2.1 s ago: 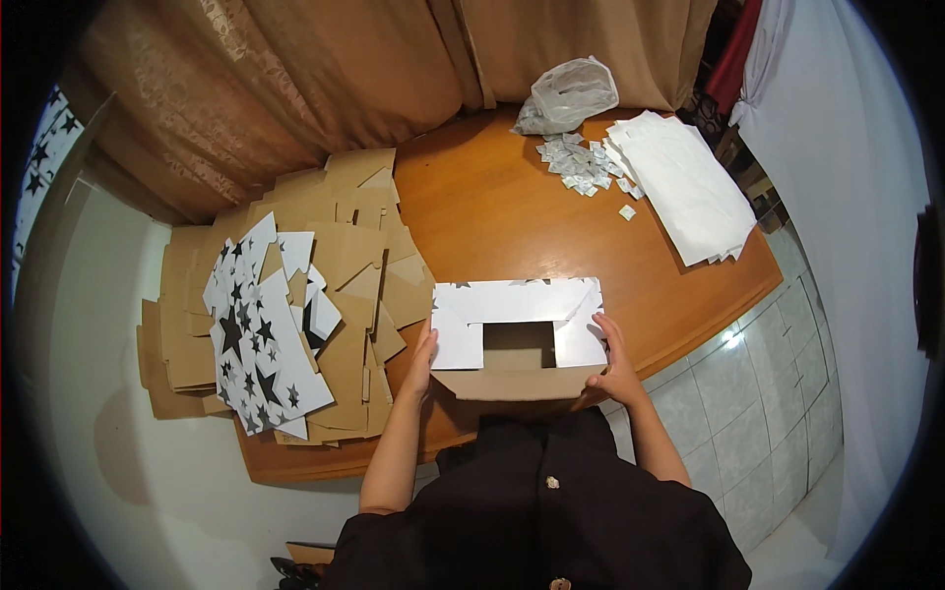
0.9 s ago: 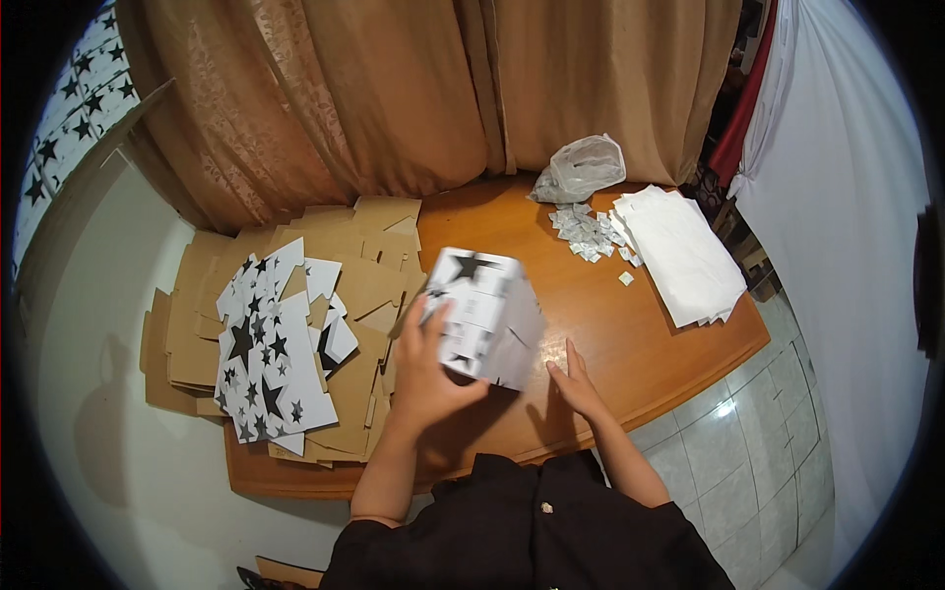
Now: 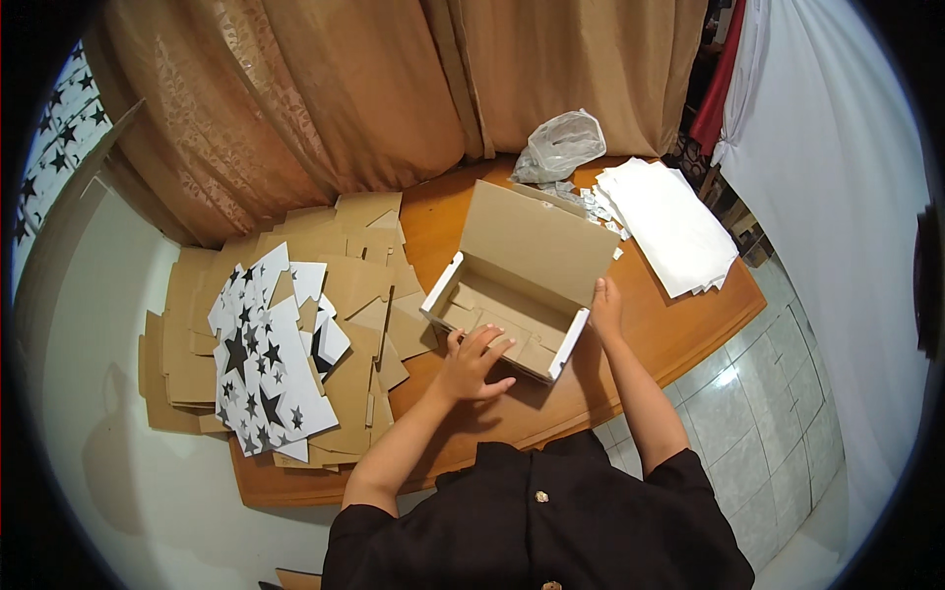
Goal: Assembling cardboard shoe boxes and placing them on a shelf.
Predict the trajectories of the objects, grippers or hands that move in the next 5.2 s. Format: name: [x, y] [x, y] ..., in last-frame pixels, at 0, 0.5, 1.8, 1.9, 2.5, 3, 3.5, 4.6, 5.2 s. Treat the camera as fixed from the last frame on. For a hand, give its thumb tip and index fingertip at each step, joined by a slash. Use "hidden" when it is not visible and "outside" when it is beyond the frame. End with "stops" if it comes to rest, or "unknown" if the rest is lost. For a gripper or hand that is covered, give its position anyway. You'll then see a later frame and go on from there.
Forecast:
white tissue paper sheet: [670, 226] [670, 226] [666, 241] [654, 266] [531, 297] [531, 300] [532, 321] [537, 309] [536, 309]
small silica gel packet: [617, 252] [617, 252] [617, 252] [617, 252] [617, 252] [617, 252] [611, 254] [612, 292] [605, 274]
left hand: [512, 381]/[510, 344] [541, 389]/[524, 383] [490, 358]/[482, 346] [524, 346]/[517, 332] [485, 313]/[476, 314] [528, 342]/[543, 324] [542, 346]/[550, 336] [515, 327]/[512, 327] [517, 363]/[517, 346]
right hand: [599, 279]/[592, 285] [564, 362]/[568, 348] [648, 298]/[653, 296] [621, 321]/[624, 316] [556, 385]/[551, 367] [598, 353]/[591, 333] [611, 287]/[613, 264] [614, 302]/[619, 299] [610, 277]/[602, 272]

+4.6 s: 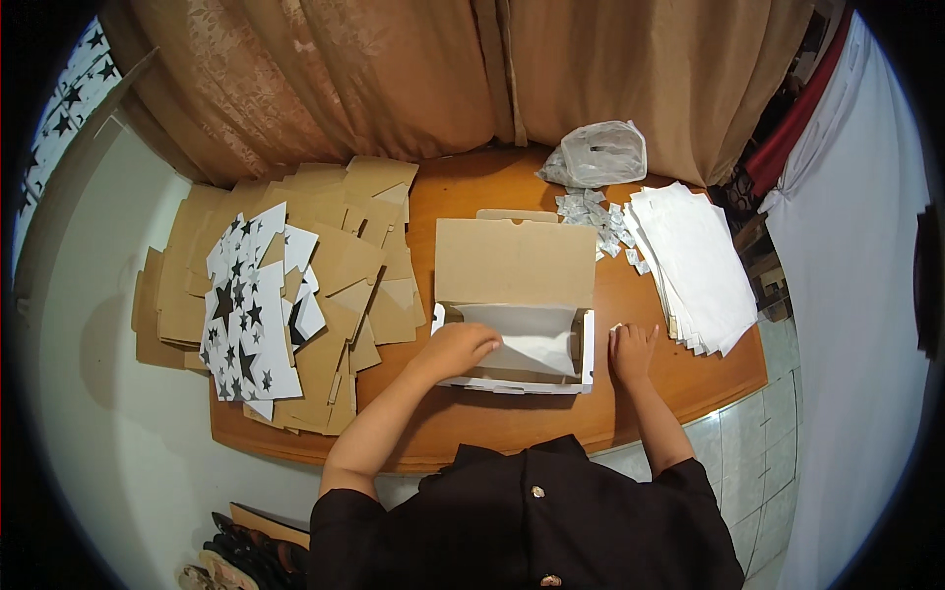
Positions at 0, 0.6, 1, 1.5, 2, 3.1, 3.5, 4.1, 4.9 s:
white tissue paper sheet: [520, 339] [515, 342] [515, 348] [515, 352] [516, 351] [514, 361] stops
left hand: [496, 346]/[495, 343] [486, 385]/[493, 365] [479, 404]/[492, 383] [498, 367]/[488, 365] [490, 376]/[488, 369] [490, 357]/[484, 350] [502, 379]/[510, 361] [488, 375]/[498, 341] [508, 379]/[495, 331]
right hand: [615, 337]/[621, 335] [612, 320]/[606, 311] [566, 355]/[564, 362] [536, 329]/[522, 335] [568, 357]/[551, 366] [542, 373]/[529, 373] [544, 366]/[535, 362] [555, 389]/[551, 371] [570, 332]/[560, 316]

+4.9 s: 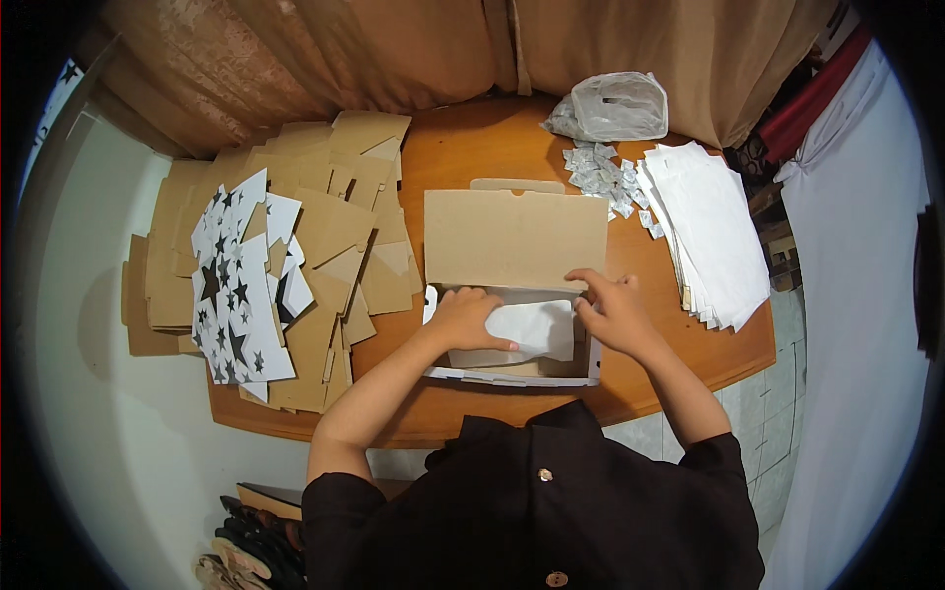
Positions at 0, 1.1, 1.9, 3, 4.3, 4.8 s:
white shoe box with black stars: [514, 295] [514, 295] [514, 295] [508, 307] [513, 316] [512, 304]
left hand: [511, 353]/[497, 299] [504, 356]/[499, 353] [489, 301]/[488, 298] [432, 305]/[413, 285] [506, 374]/[508, 361] [473, 337]/[464, 313]
right hand: [581, 307]/[570, 289] [539, 359]/[529, 363] [552, 355]/[546, 353] [598, 291]/[630, 265] [561, 342]/[579, 314] [560, 339]/[569, 322]

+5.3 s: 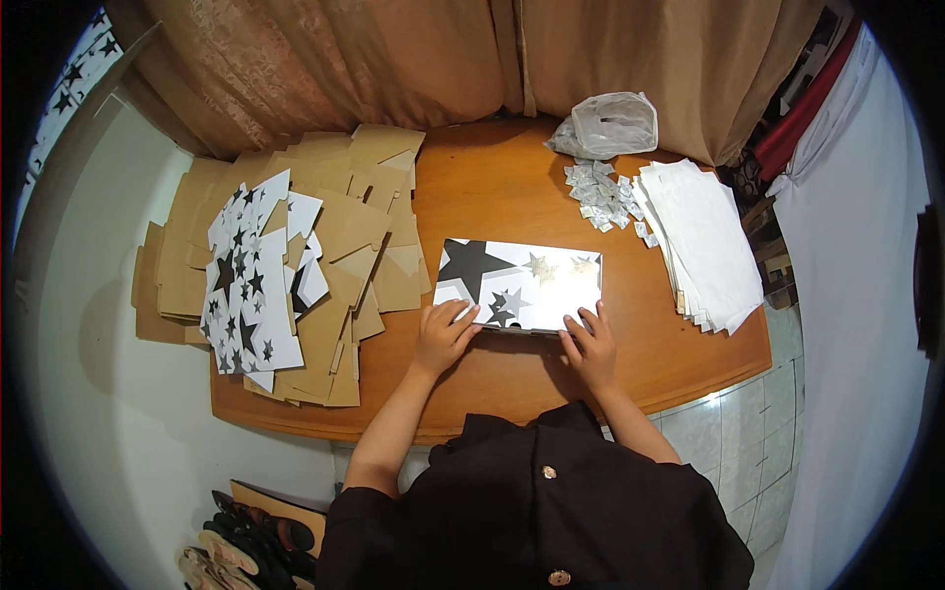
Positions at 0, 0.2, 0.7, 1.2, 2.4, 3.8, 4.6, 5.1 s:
white shoe box with black stars: [518, 286] [517, 287] [518, 289] [517, 288] [516, 287] [240, 554] hidden hidden
left hand: [477, 331]/[476, 311] [479, 333]/[475, 314] [500, 331]/[481, 314] [501, 334]/[492, 313] [505, 327]/[502, 314] outside/[234, 551] unknown
right hand: [562, 336]/[569, 321] [561, 337]/[563, 321] [525, 349]/[524, 337] [523, 345]/[522, 331] [546, 272]/[557, 263] [408, 559]/[324, 463] unknown

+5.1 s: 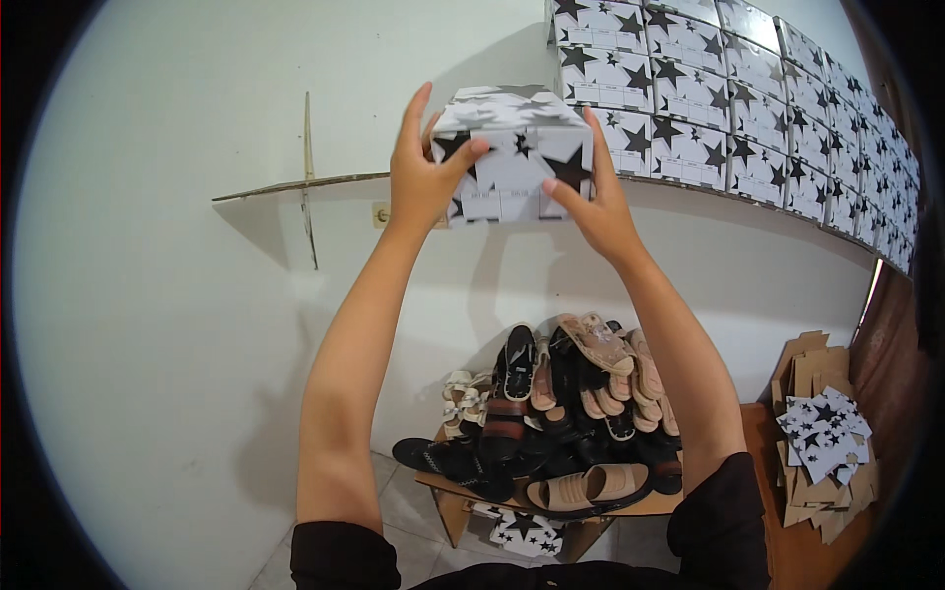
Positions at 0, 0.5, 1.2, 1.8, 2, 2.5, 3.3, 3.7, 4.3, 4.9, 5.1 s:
white shoe box with black stars: [512, 159] [504, 131] [510, 136] hidden hidden hidden hidden hidden hidden hidden hidden
white shoe box with black stars: [822, 431] [822, 431] [822, 431] [822, 431] [822, 431] [822, 431] [859, 419] [864, 483] hidden hidden hidden
left hand: [489, 137]/[435, 92] [485, 121]/[437, 105] [501, 194]/[496, 168] [711, 502]/[719, 488] [747, 519]/[757, 506] [785, 501]/[802, 478] [841, 396]/[842, 390] [859, 413]/[857, 420] unknown
right hand: [552, 186]/[586, 111] [532, 188]/[543, 152] [597, 296]/[603, 262] [785, 513]/[791, 506] [794, 530]/[797, 526] [806, 502]/[806, 502] [830, 521]/[831, 519] unknown

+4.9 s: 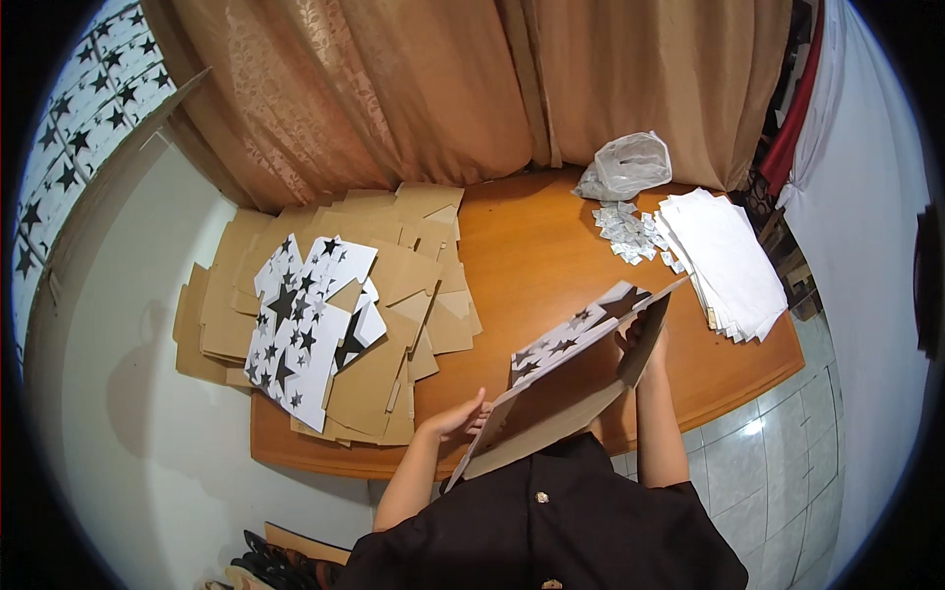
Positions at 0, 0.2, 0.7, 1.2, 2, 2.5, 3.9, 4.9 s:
white shoe box with black stars: [569, 376] [558, 375] [535, 386] [545, 371] [521, 374] [527, 376] stops
left hand: [482, 389]/[494, 417] [455, 361]/[490, 376] [420, 347]/[442, 348] [440, 351]/[457, 366] [432, 343]/[428, 331] [512, 368]/[528, 327] [465, 380]/[435, 348] [465, 394]/[468, 381]
right hand: [657, 304]/[644, 318] [658, 317]/[638, 314] [618, 354]/[606, 339] [615, 354]/[611, 353] [593, 363]/[619, 332] [620, 374]/[617, 365] [564, 430]/[566, 415] [548, 401]/[549, 391]

